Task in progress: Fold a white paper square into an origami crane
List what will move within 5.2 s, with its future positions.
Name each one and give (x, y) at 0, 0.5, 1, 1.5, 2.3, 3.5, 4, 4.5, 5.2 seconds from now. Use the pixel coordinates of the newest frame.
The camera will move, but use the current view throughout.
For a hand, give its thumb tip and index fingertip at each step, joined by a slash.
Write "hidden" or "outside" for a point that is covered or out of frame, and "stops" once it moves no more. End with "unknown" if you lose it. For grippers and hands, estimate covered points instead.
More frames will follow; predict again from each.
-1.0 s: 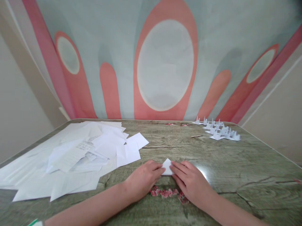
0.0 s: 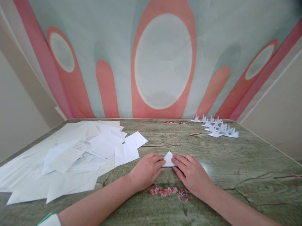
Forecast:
left hand: (165, 170)/(168, 164) (166, 173)/(168, 164) (167, 174)/(170, 164) (167, 176)/(170, 164) (167, 177)/(169, 163) (168, 176)/(173, 167) (163, 180)/(166, 168) (155, 172)/(154, 172) (161, 172)/(163, 165)
right hand: (175, 168)/(171, 161) (175, 168)/(171, 160) (178, 170)/(170, 163) (178, 172)/(169, 164) (189, 174)/(187, 172) (181, 171)/(172, 166) (182, 172)/(173, 167) (182, 173)/(173, 167) (184, 173)/(173, 167)

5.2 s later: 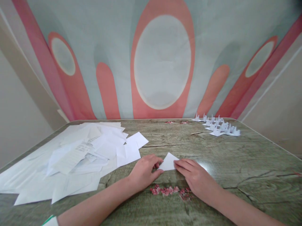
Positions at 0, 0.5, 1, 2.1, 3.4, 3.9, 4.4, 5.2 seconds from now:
white folded origami paper: (169, 163) (170, 163) (171, 163) (173, 169) (169, 165) (169, 161) (170, 163) (172, 162)
left hand: (163, 172)/(164, 165) (163, 172)/(164, 168) (162, 171)/(163, 166) (166, 172)/(171, 168) (158, 167)/(165, 167) (162, 168)/(166, 169) (161, 163)/(165, 160) (174, 185)/(177, 169)
right hand: (185, 173)/(174, 167) (181, 168)/(177, 158) (181, 168)/(177, 159) (181, 173)/(175, 176) (186, 169)/(177, 166) (180, 173)/(175, 175) (180, 163)/(179, 168) (180, 160)/(181, 166)

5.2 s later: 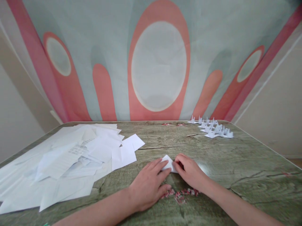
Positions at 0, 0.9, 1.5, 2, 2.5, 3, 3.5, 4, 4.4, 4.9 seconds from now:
left hand: (170, 188)/(173, 171) (159, 168)/(167, 167) (158, 167)/(165, 166) (162, 172)/(169, 165) (162, 173)/(169, 165) stops
right hand: (176, 163)/(177, 168) (176, 161)/(177, 166) (176, 163)/(173, 159) (174, 161)/(172, 162) (174, 161)/(171, 162) (174, 160)/(170, 162) (174, 159)/(171, 162) (172, 171)/(167, 165) (174, 172)/(168, 167) (173, 171)/(166, 167)

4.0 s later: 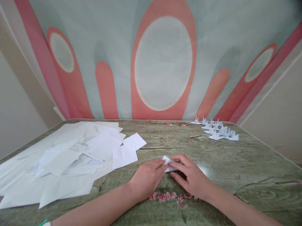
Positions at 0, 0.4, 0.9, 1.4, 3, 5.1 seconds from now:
left hand: (163, 175)/(169, 166) (163, 174)/(169, 167) (164, 175)/(169, 168) (168, 179)/(168, 167) (170, 187)/(171, 174) unknown
right hand: (174, 173)/(169, 166) (176, 174)/(170, 169) (175, 173)/(168, 169) (178, 178)/(168, 171) (179, 177)/(172, 172) (175, 171)/(172, 157)

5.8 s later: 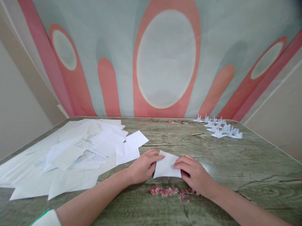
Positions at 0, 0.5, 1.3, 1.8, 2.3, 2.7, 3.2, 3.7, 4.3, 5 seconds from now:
white folded origami paper: (167, 166) (168, 161) (169, 160) (170, 164) (171, 166) (171, 166) (171, 167) (173, 168) (176, 168) (176, 167)
left hand: (158, 163)/(168, 159) (160, 169)/(168, 157) (163, 158)/(163, 160) (165, 161)/(163, 161) (166, 161)/(157, 156) (166, 162)/(157, 155) (167, 162)/(158, 155) (166, 167)/(166, 156) (174, 184)/(177, 169) (170, 181)/(177, 167)
right hand: (180, 169)/(173, 171) (179, 168)/(174, 170) (179, 162)/(180, 166) (177, 164)/(176, 166) (177, 163)/(177, 166) (177, 163)/(178, 164) (176, 163)/(173, 163) (176, 162)/(175, 167) (175, 160)/(174, 164) (175, 159)/(174, 163)

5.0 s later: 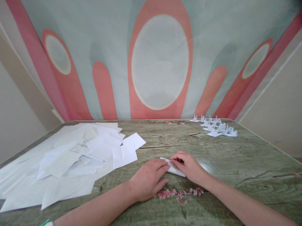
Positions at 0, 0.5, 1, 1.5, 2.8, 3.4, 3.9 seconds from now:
left hand: (168, 183)/(174, 168) (166, 175)/(169, 162) (166, 173)/(169, 168) (165, 173)/(168, 166) (164, 169)/(167, 164) stops
right hand: (172, 160)/(171, 164) (171, 161)/(170, 165) (172, 162)/(171, 165) (178, 172)/(171, 169) (176, 172)/(170, 164) stops

